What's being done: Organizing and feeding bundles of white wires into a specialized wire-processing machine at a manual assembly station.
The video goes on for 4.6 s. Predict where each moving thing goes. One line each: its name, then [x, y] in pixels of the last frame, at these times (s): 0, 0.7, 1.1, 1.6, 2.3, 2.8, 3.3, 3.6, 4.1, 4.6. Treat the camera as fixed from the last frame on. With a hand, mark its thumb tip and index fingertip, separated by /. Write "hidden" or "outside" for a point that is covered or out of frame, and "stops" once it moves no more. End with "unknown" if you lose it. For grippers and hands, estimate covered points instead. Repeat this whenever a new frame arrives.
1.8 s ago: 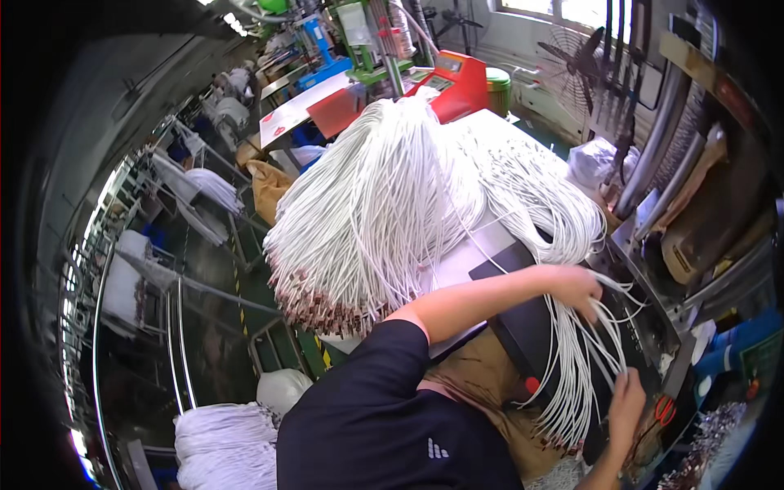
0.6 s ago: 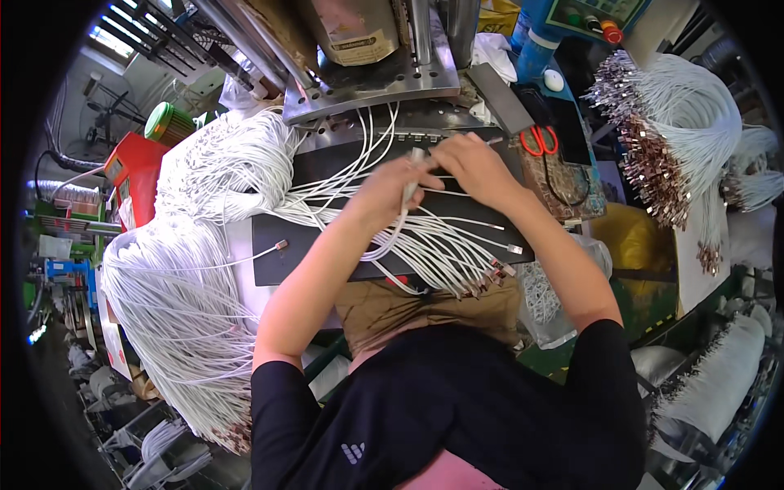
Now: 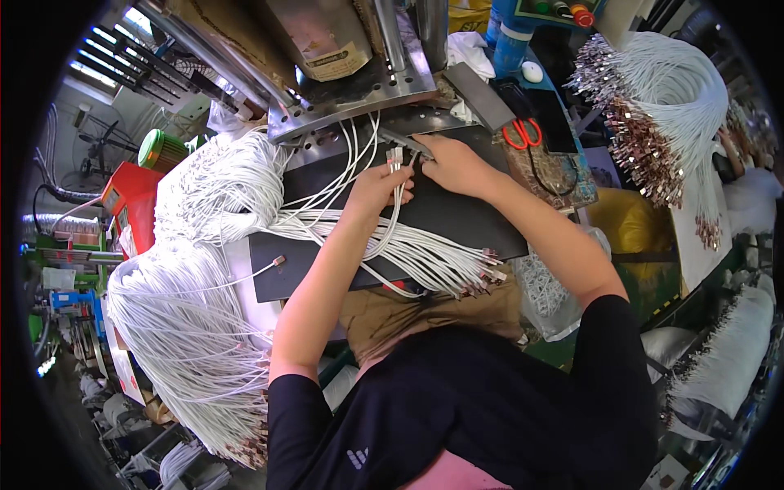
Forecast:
metal four-slot jig bar: [404, 141] [408, 137] [396, 148] [398, 151] [400, 157] [420, 160] [422, 158] [423, 156] [421, 165] [421, 165]
set of four white cables: [349, 159] [349, 159] [349, 159] [349, 159] [349, 159] [349, 159] [349, 159] [349, 159] [349, 159] [351, 132]
set of four white cables: [394, 202] [399, 196] [399, 197] [393, 198] [395, 206] [403, 214] [404, 213] [404, 212] [411, 215] [411, 215]
left hand: [408, 167]/[410, 171] [401, 165]/[405, 170] [405, 163]/[407, 172] [394, 162]/[393, 173] [392, 165]/[396, 174] [405, 175]/[406, 187] [404, 179]/[405, 191] [400, 182]/[407, 195] [390, 172]/[387, 185] [360, 139]/[370, 148]
right hand: [423, 156]/[416, 138] [426, 158]/[424, 147] [412, 166]/[414, 153] [411, 177]/[420, 156] [413, 181]/[417, 159] [438, 181]/[438, 165] [441, 181]/[441, 165] [440, 176]/[441, 162] [444, 154]/[441, 140] [390, 50]/[396, 35]

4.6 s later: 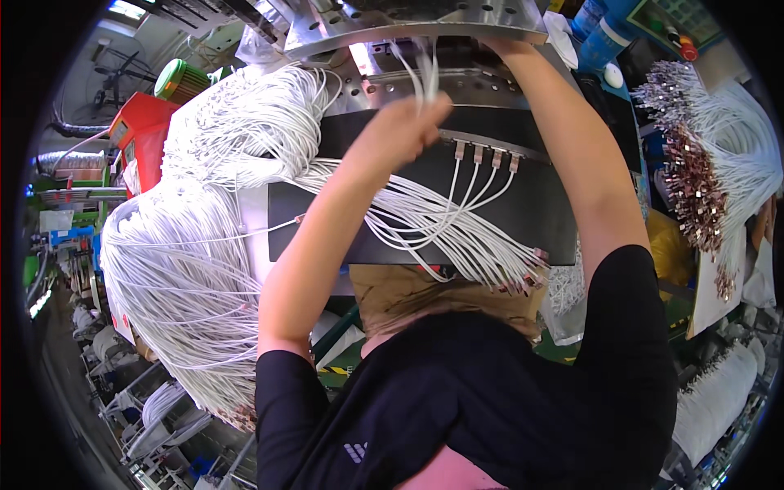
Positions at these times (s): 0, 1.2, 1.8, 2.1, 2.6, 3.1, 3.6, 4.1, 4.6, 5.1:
metal four-slot jig bar: [488, 143] [437, 33] hidden hidden hidden hidden hidden hidden hidden hidden
set of four white cables: [472, 196] [431, 91] [419, 112] [428, 107] stops
left hand: [434, 99]/[439, 111] [465, 116]/[444, 122] [411, 70]/[399, 58] [419, 56]/[413, 32] [392, 289]/[409, 300] [341, 263]/[349, 263] [331, 259]/[340, 254] [484, 250]/[492, 210] [365, 165]/[370, 147] [454, 194]/[444, 183]
right hand: [472, 8]/outside [477, 20]/[478, 16] [442, 49]/[446, 20] [434, 55]/[439, 26] [639, 188]/[628, 187] [524, 286]/[531, 260] [512, 282]/[518, 264] [519, 174]/[513, 154] [606, 284]/[606, 282] [460, 226]/[474, 173]

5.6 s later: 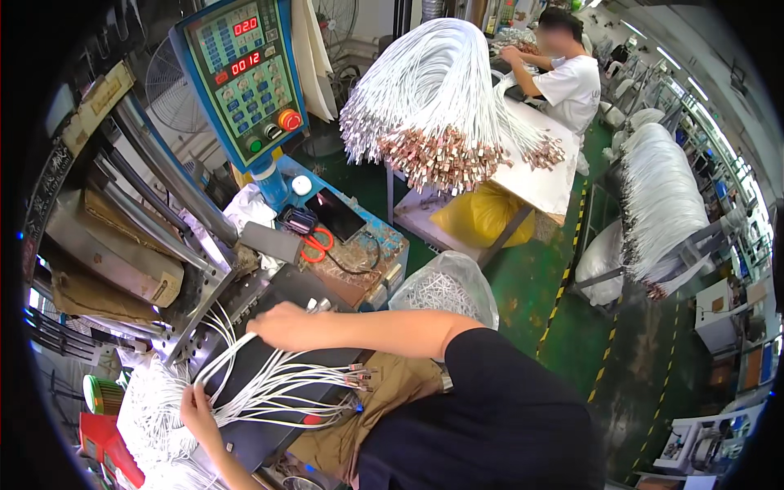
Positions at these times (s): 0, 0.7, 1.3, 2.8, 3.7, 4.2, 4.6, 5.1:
metal four-slot jig bar: [251, 298] [251, 298] [250, 300] [252, 312] [259, 316] [262, 321] [261, 312] [257, 337]
set of four white cables: [233, 349] [253, 369] [248, 358] [269, 376] [271, 372] [275, 371] [274, 368] [282, 370]
left hand: [207, 385]/[215, 393] [253, 375]/[243, 376] [231, 377]/[235, 385] [267, 337]/[278, 340] [273, 333]/[283, 335] [275, 336]/[281, 343] [261, 340]/[272, 345] [219, 330]/[224, 333]
right hand: [266, 347]/[262, 338] [262, 366]/[257, 352] [270, 321]/[269, 314] [275, 317]/[265, 313] [277, 320]/[270, 314] [282, 329]/[279, 317] [284, 319]/[280, 309] [251, 292]/[244, 282]

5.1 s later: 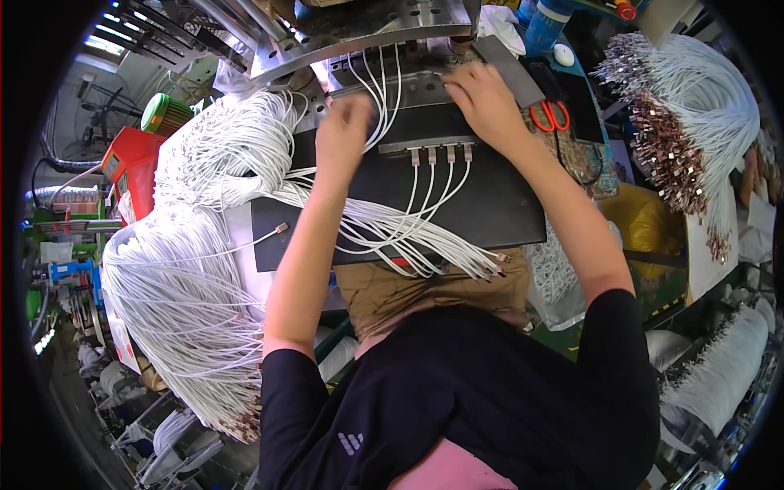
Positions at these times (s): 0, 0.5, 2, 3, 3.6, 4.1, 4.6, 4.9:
set of four white cables: [382, 104] [361, 104] hidden hidden hidden hidden hidden hidden
left hand: [379, 100]/[376, 108] [385, 113]/[372, 116] [274, 266]/[271, 210] [92, 243]/[82, 184] unknown
right hand: [450, 93]/[450, 78] [408, 9]/[408, 3] [496, 133]/[491, 127] [499, 134]/[495, 133] [495, 155]/[495, 155] [492, 144]/[491, 143] [487, 153]/[489, 151] [493, 146]/[494, 145]

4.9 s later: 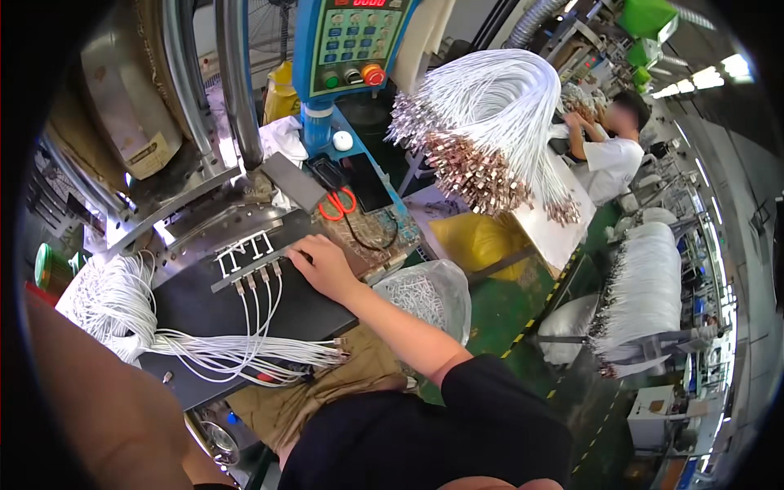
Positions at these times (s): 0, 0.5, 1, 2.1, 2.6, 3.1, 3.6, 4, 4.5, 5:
metal four-slot jig bar: [254, 266] [254, 266] [254, 266] [198, 193] hidden hidden hidden hidden hidden hidden
set of four white cables: [260, 312] [260, 312] [260, 312] [194, 238] [208, 265] [214, 264] [208, 273] stops
left hand: [103, 319]/[97, 263] [79, 362]/[62, 304] [121, 365]/[107, 307] [225, 239]/[215, 252] [187, 233]/[175, 213] [189, 227]/[180, 211] [194, 259]/[183, 246] [229, 407]/[239, 404] [231, 393]/[243, 390] [246, 396]/[259, 396]
right hand: [296, 262]/[298, 260] [293, 267]/[294, 266] [295, 261]/[297, 256] [207, 175]/[210, 172] [198, 218]/[194, 191] [197, 220]/[195, 198] [249, 221]/[246, 205] [379, 342]/[375, 334] [388, 322]/[378, 310] [376, 326]/[376, 329]

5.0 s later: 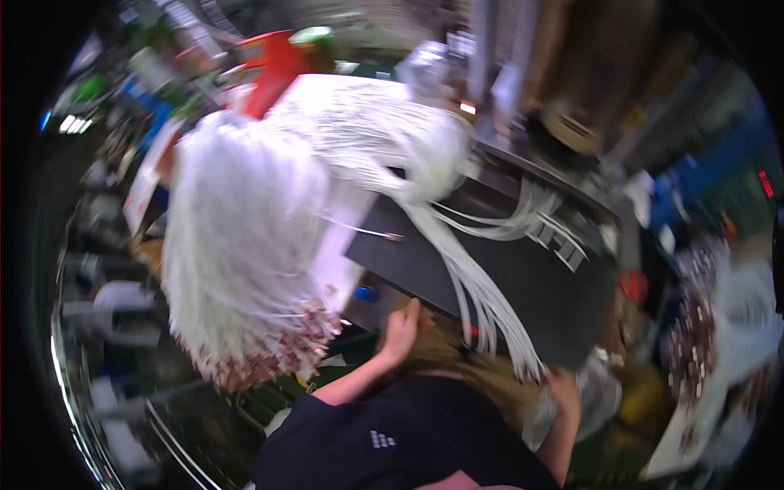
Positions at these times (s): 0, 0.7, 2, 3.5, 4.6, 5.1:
white plastic runner: [557, 239] [608, 364] hidden hidden hidden hidden
set of four white cables: hidden hidden [528, 252] [520, 277] [525, 276] [527, 276]
left hand: [423, 305]/[428, 314] [474, 242]/[480, 226] [522, 236]/[508, 236] [560, 265]/[554, 271] [557, 264]/[555, 269] [557, 251]/[551, 259]
right hand: [548, 371]/[543, 372] [620, 371]/[609, 370] [543, 275]/[546, 251] [579, 251]/[568, 239] [569, 260]/[567, 247] [563, 268]/[569, 255]

